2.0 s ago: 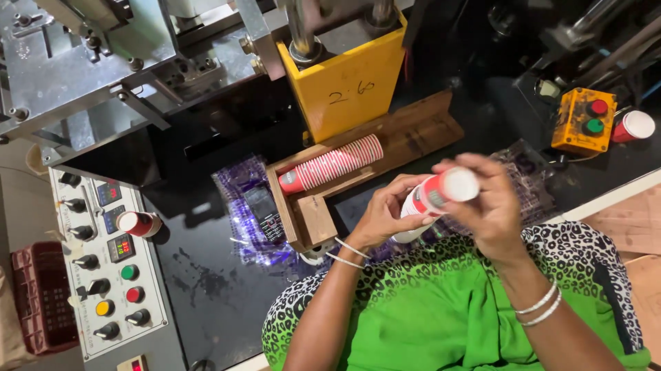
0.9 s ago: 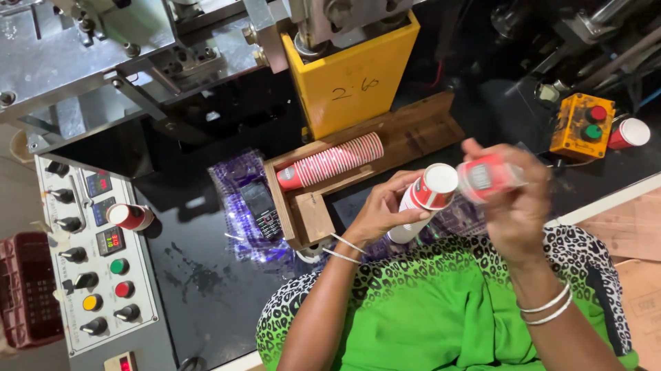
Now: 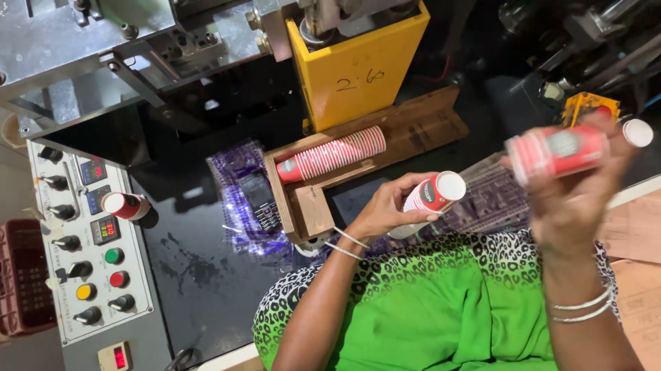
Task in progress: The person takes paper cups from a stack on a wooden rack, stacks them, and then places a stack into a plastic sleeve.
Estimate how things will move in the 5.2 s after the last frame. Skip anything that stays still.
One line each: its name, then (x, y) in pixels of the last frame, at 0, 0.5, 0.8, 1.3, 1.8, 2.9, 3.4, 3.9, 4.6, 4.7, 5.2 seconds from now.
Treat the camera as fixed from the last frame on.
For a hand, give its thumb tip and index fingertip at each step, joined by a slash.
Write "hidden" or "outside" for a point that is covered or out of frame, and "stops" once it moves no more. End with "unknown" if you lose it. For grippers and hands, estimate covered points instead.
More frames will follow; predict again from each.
short stack of red paper cups: (558, 153) (510, 176) (562, 153) (543, 152) (523, 159) (446, 186) (521, 169) (437, 184) (501, 162) (514, 153) (403, 124)
left hand: (435, 220)/(438, 177) (435, 222)/(440, 181) (432, 224)/(437, 184) (433, 224)/(437, 185) (432, 221)/(434, 182) (429, 224)/(433, 181) (426, 225)/(432, 180) (423, 223)/(427, 173) (423, 225)/(423, 190) stops
right hand: (538, 177)/(584, 134) (477, 196)/(529, 159) (531, 168)/(590, 137) (505, 171)/(576, 134) (493, 180)/(589, 144) (426, 215)/(465, 160) (488, 191)/(594, 153) (424, 214)/(472, 159) (471, 185)/(563, 148) (486, 172)/(583, 134) (423, 144)/(441, 103)

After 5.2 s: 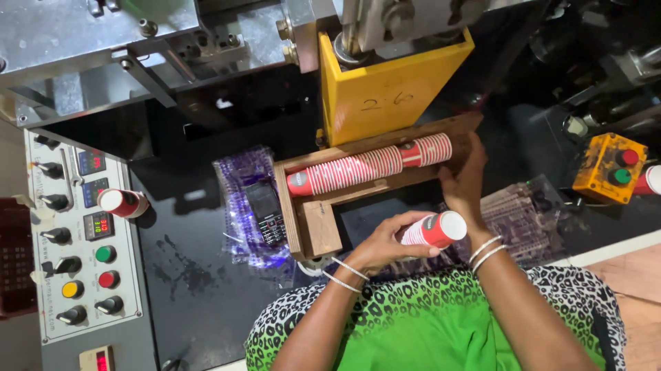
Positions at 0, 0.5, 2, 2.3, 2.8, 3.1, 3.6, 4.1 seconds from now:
stack of red paper cups: (432, 232) (420, 228) (446, 230) (449, 233) (448, 236) (447, 239) (450, 237) (445, 229)
left hand: (434, 255)/(436, 219) (427, 238)/(427, 206) (450, 246)/(454, 212) (451, 259)/(452, 217) (452, 267)/(455, 215) (456, 267)/(458, 215) (450, 263)/(455, 209) (449, 259)/(449, 209)
right hand: (440, 169)/(464, 129) (439, 257)/(459, 215) (429, 267)/(444, 236) (492, 262)/(523, 208) (626, 257)/(651, 212) (470, 253)/(504, 221) (452, 255)/(490, 214) (572, 255)/(657, 217)

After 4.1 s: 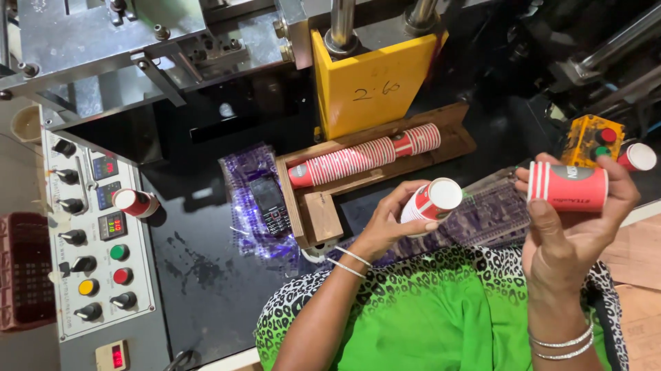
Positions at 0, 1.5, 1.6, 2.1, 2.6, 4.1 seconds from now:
stack of red paper cups: (430, 203) (422, 206) (426, 201) (422, 202) (423, 203) (443, 199)
left hand: (435, 228)/(432, 186) (437, 226)/(424, 182) (436, 221)/(421, 181) stops
right hand: (532, 203)/(598, 165) (453, 198)/(496, 165) (512, 182)/(562, 156) (480, 185)/(545, 152) (475, 193)/(532, 162) (438, 213)/(476, 166)

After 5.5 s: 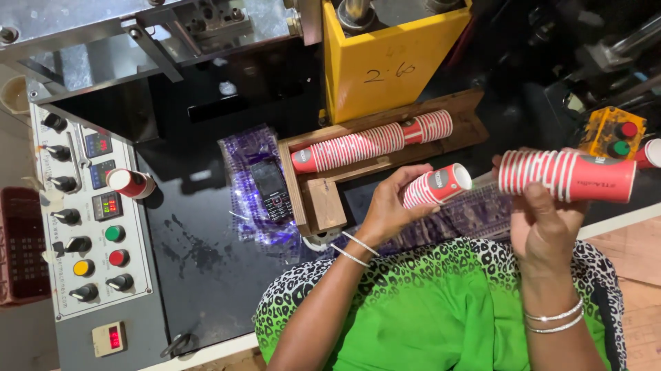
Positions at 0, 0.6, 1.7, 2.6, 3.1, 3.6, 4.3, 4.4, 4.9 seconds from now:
stack of red paper cups: (558, 177) (557, 173) (591, 176) (488, 187) (489, 182) (478, 193) (572, 187) (574, 181) (575, 188)
left hand: (438, 211)/(429, 166) (437, 217)/(439, 177) (437, 212)/(426, 176) (441, 218)/(435, 173) (435, 217)/(432, 173) (427, 196)/(412, 157) (405, 173)/(415, 171) stops
right hand: (531, 191)/(553, 163) (561, 179)/(537, 156) (552, 184)/(565, 169) (480, 196)/(499, 167) (473, 195)/(486, 168) (454, 209)/(471, 175) (506, 194)/(525, 169) (509, 191)/(530, 164) (483, 200)/(505, 180)

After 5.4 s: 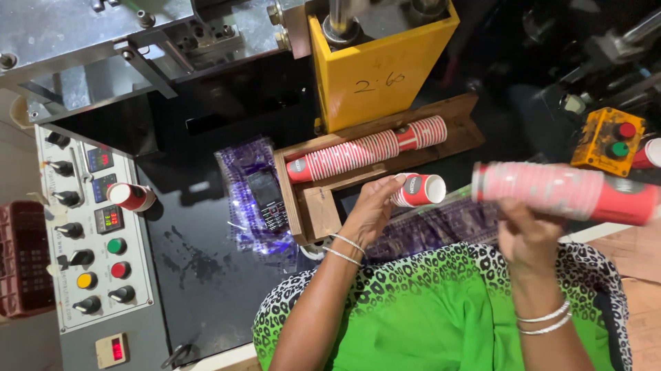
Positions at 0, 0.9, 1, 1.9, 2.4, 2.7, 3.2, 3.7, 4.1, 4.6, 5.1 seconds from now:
stack of red paper cups: (563, 192) (480, 193) (535, 188) (479, 194) (474, 202) (485, 198) (540, 209) (477, 198) (463, 175) (411, 186) (398, 181)
left hand: (401, 178)/(411, 179) (406, 182)/(416, 185) (398, 182)/(411, 183) (406, 188)/(416, 188) (408, 197)/(417, 192) (414, 205)/(421, 192) (395, 181)/(402, 181) (420, 204)/(423, 204) (377, 160)/(380, 163) (384, 155)/(382, 155) (409, 189)/(413, 170)
right hand: (506, 201)/(532, 178) (445, 209)/(462, 182) (480, 203)/(494, 189) (445, 211)/(465, 179) (434, 220)/(456, 177) (421, 215)/(443, 177) (460, 206)/(481, 181) (423, 220)/(440, 185) (482, 187)/(480, 159) (430, 157)/(439, 136) (413, 186)/(439, 156)

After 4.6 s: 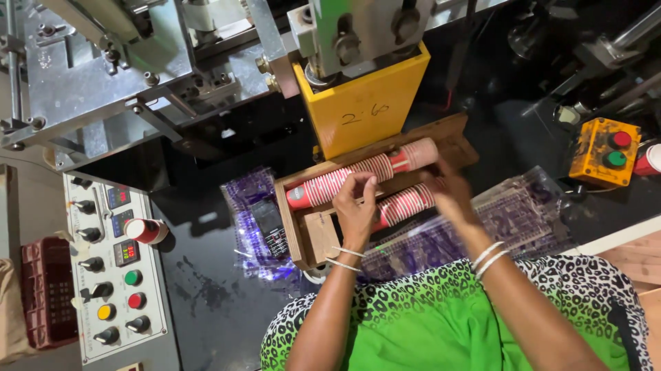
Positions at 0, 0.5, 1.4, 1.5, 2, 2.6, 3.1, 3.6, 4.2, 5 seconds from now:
stack of red paper cups: (403, 206) (391, 201) (387, 206) (389, 205) (392, 203) (391, 201) (390, 204) (370, 211) stops
purple printed plastic sleeve: (449, 233) (449, 233) (449, 233) (449, 233) (449, 233) (449, 233) (449, 233) (449, 233) (488, 219) (464, 235)
left hand: (373, 178)/(372, 177) (402, 208)/(404, 190) (399, 195)/(397, 184) (396, 194)/(397, 184) (392, 193)/(394, 186) (389, 190)/(391, 184) (393, 192)/(388, 186) (383, 223)/(386, 189) (428, 252)/(440, 232) (438, 249)/(445, 232)
right hand: (421, 175)/(429, 153) (409, 204)/(432, 172) (438, 149)/(447, 130) (426, 149)/(432, 133) (444, 151)/(452, 138) (435, 151)/(436, 145) (477, 167)/(477, 168) (393, 203)/(406, 186) (526, 236)/(531, 233) (468, 223)/(490, 195)

